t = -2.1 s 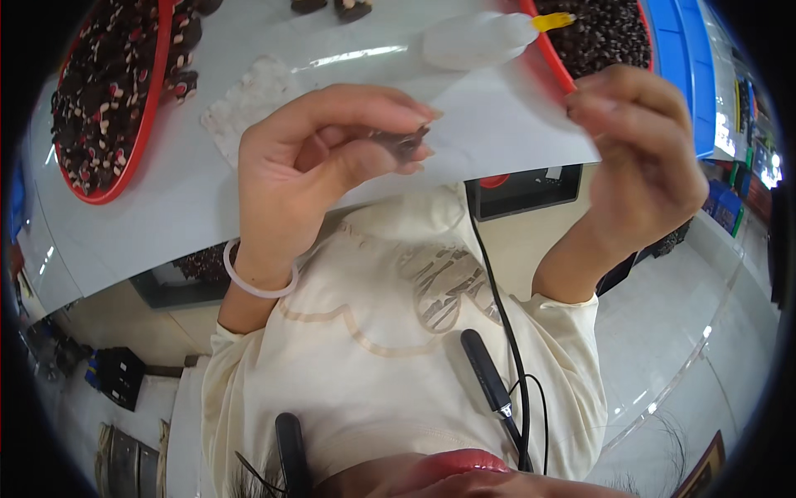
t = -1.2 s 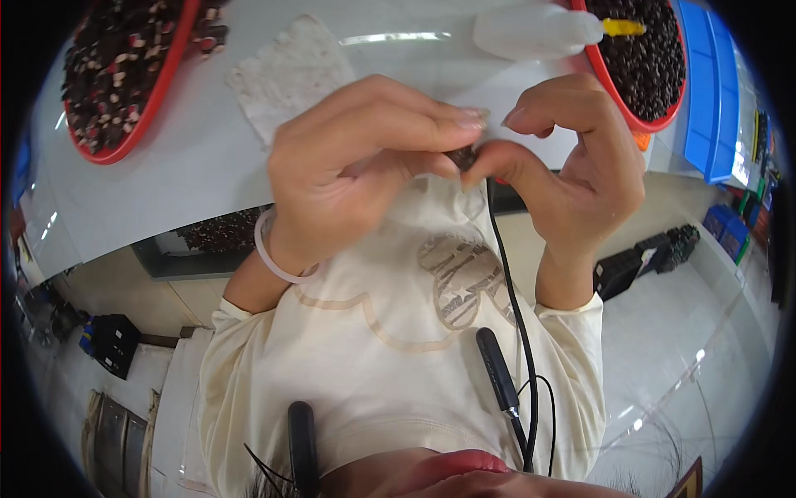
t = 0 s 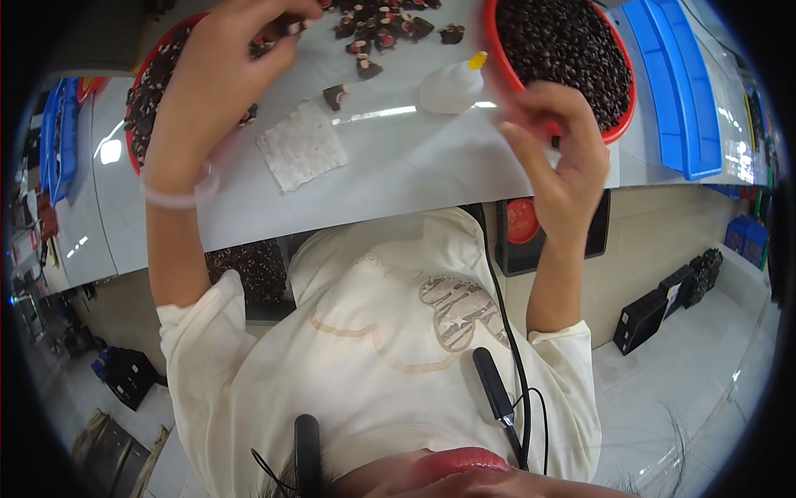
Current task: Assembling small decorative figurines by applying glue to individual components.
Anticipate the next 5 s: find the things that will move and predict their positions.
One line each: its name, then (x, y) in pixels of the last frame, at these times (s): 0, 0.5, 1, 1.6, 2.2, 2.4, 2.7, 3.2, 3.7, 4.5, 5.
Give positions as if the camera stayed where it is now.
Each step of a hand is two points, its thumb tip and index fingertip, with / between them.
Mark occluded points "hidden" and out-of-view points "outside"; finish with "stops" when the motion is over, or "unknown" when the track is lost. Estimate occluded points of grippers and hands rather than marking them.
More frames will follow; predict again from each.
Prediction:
white glue bottle with yellow nozzle: (451, 87) (478, 127) (551, 138) (543, 152) (465, 94) stops
dark brown figurine body: hidden hidden (404, 151) (410, 157) (403, 160) (412, 163) (413, 163) (422, 160) (417, 161) (431, 195) hidden
left hand: (303, 50)/(309, 26) (410, 183)/(411, 144) (404, 164)/(411, 131) (409, 166)/(413, 135) (399, 166)/(402, 140) (408, 170)/(412, 141) (410, 170)/(418, 140) (418, 169)/(422, 141) (416, 171)/(420, 141) (409, 187)/(427, 172) (183, 92)/(172, 71)
right hand: (502, 131)/(522, 104) (482, 142)/(492, 94) (569, 174)/(584, 95) (547, 207)/(572, 108) (497, 110)/(496, 77) (597, 69)/(594, 47) (591, 64)/(591, 50) (594, 63)/(593, 46) (615, 92)/(617, 68) (454, 185)/(464, 164) (469, 203)/(511, 168)

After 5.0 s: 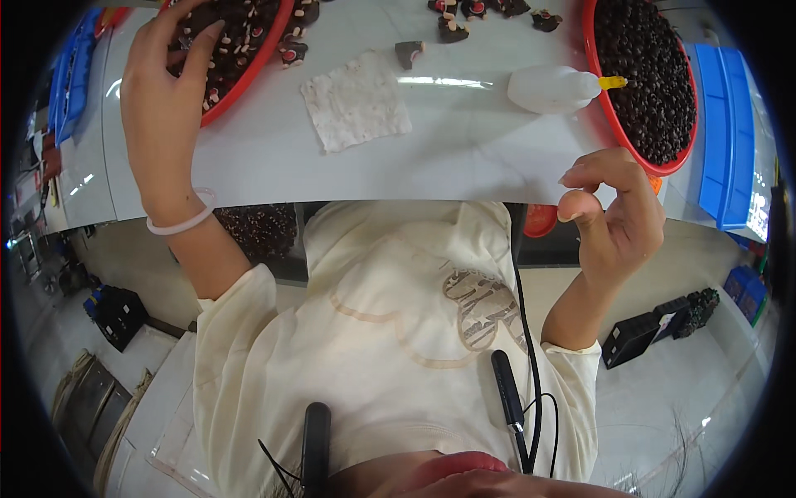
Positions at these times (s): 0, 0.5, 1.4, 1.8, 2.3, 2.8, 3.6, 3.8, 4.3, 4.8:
white glue bottle with yellow nozzle: (552, 90) (552, 90) (640, 162) (627, 169) (661, 143) (549, 90) stops
dark brown figurine body: (408, 54) (429, 74) (475, 125) (477, 128) (488, 129) (479, 135) (500, 139) (488, 143) (490, 152) (498, 179)
small dark bead-like part: hidden hidden hidden hidden hidden hidden (639, 139) (507, 161) (501, 164) hidden
left hand: (216, 20)/outside (449, 71)/(436, 46) (477, 149)/(480, 102) (481, 151)/(484, 106) (489, 148)/(489, 108) (481, 156)/(477, 114) (494, 158)/(491, 116) (489, 165)/(483, 120) (482, 165)/(486, 131) (479, 176)/(496, 161)
right hand: (538, 209)/(584, 181) (568, 171)/(593, 170) (655, 203)/(659, 122) (619, 220)/(661, 126) (657, 180)/(677, 121) (625, 107)/(638, 78) (630, 139)/(642, 120) (533, 165)/(540, 135) (528, 165)/(528, 143) (522, 174)/(531, 164)

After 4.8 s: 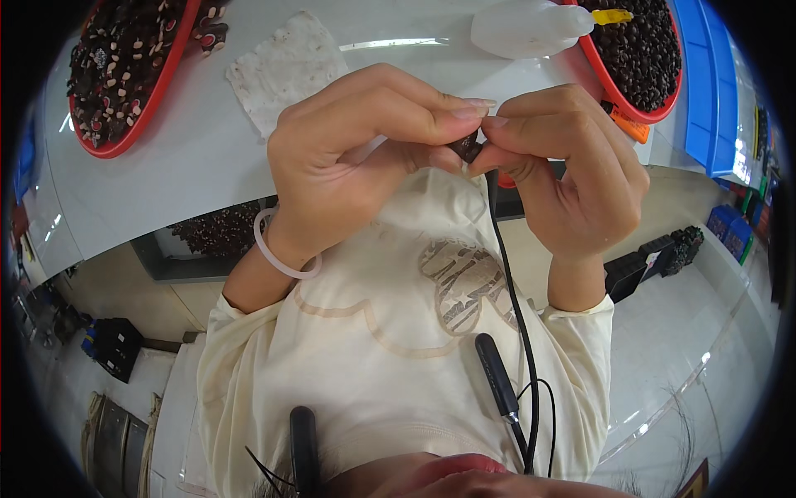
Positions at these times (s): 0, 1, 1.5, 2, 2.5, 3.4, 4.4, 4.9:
white glue bottle with yellow nozzle: (529, 27) (529, 27) (529, 27) (529, 27) (529, 27) (529, 27) (645, 124) (635, 142)
left hand: (443, 144)/(462, 124) (139, 17)/outside (109, 27)/(102, 17) unknown
right hand: (495, 134)/(506, 123) (465, 129)/(489, 125) (456, 110)/(478, 115) (459, 107)/(480, 112) (461, 114)/(480, 115) (473, 114)/(492, 113) (649, 157)/(650, 81) (649, 182)/(659, 78)

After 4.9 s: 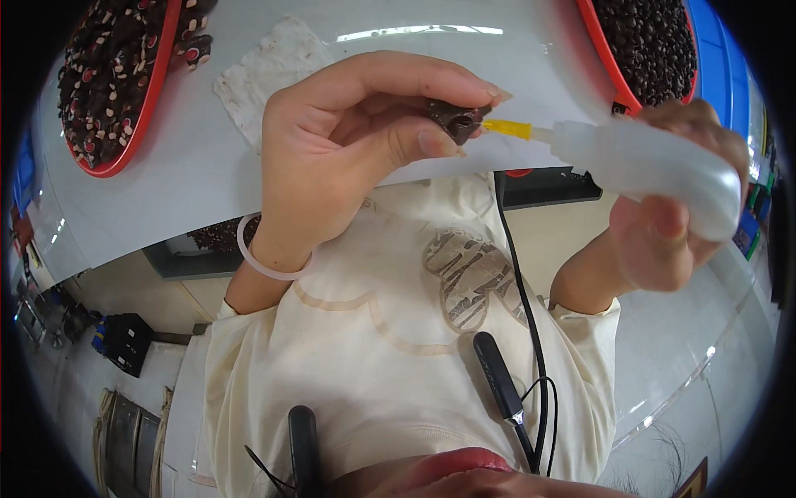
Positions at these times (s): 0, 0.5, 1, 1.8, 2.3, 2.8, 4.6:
white glue bottle with yellow nozzle: (653, 164) (689, 173) (528, 31) (528, 31) (528, 31) (528, 31) (682, 167)
dark brown figurine body: (458, 121) (463, 121) (451, 123) (483, 136) (482, 153) hidden hidden
left hand: (462, 144)/(458, 80) (465, 140)/(463, 83) (461, 143)/(446, 88) (485, 150)/(478, 91) (454, 147)/(475, 126) (139, 47)/(123, 20) (424, 129)/(445, 81)
right hand: (663, 208)/(681, 91) (676, 242)/(716, 142) (593, 61)/(605, 27) (646, 139)/(654, 131) (487, 166)/(542, 137) (526, 189)/(573, 147) (666, 205)/(681, 110)

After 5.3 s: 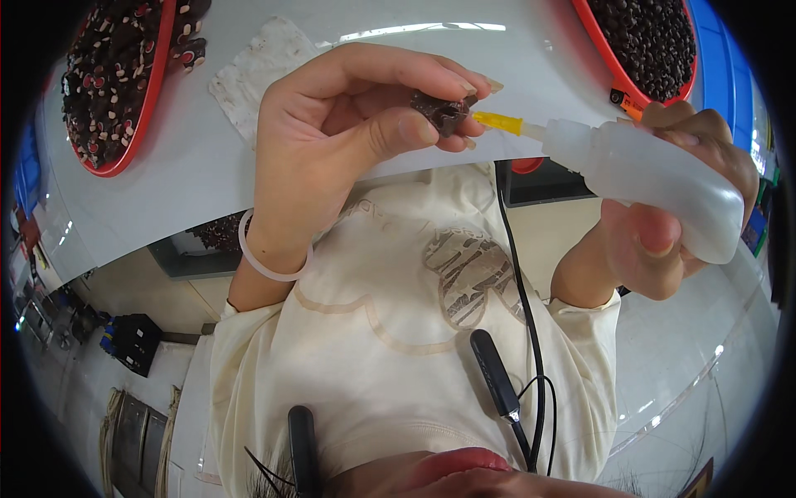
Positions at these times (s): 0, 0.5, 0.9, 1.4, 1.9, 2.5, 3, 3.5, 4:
white glue bottle with yellow nozzle: (653, 174) (638, 84) (538, 26) stops
dark brown figurine body: (443, 112) (468, 119) (451, 123) (460, 122) (466, 128) (468, 137) (474, 163) hidden hidden
small dark bead-like part: hidden hidden hidden hidden (632, 125) (481, 153) hidden hidden hidden
left hand: (439, 130)/(441, 76) (455, 125)/(443, 84) (438, 138)/(441, 92) (466, 141)/(457, 92) (465, 141)/(460, 89) (461, 152)/(470, 108) (429, 139)/(471, 136) (110, 49)/(105, 16) outside
right hand: (627, 243)/(691, 125) (617, 107)/(667, 55) (642, 45)/(652, 18) (701, 50)/(706, 29) (629, 136)/(638, 116) (470, 179)/(521, 181) (485, 149)/(537, 138) (504, 219)/(548, 142) (524, 178)/(554, 142)

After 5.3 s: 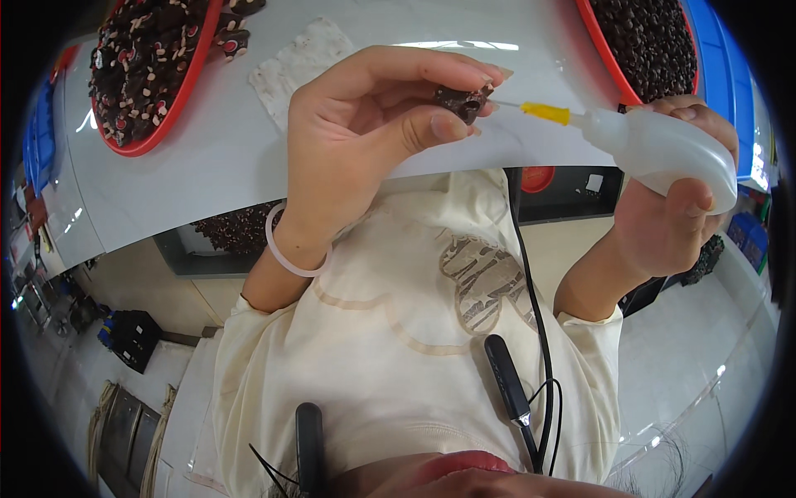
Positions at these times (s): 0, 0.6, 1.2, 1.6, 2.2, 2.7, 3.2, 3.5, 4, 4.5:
white glue bottle with yellow nozzle: (665, 152) (652, 176) (660, 118) (548, 43) stops
white tissue: (298, 70) (298, 70) (298, 70) (298, 70) (291, 67) (400, 198) (408, 170) (396, 177) (318, 181) (362, 99)
dark brown figurine body: (463, 102) (470, 109) (474, 108) (474, 111) (288, 175) (339, 178) (376, 183) (363, 179) (337, 164) (312, 149)
left hand: (465, 131)/(462, 73) (469, 129)/(467, 73) (477, 134)/(468, 71) (479, 135)/(463, 74) (288, 214)/(270, 152) (338, 213)/(317, 151) (371, 187)/(365, 163) (361, 181)/(357, 163) (307, 166)/(309, 160) (305, 156)/(298, 129)
right hand: (683, 201)/(688, 104) (624, 246)/(670, 140) (661, 161)/(689, 97) (568, 72)/(602, 34) (352, 160)/(328, 111) (435, 222)/(404, 152) (442, 198)/(411, 159) (439, 217)/(398, 163) (391, 219)/(338, 171) (402, 135)/(383, 78)

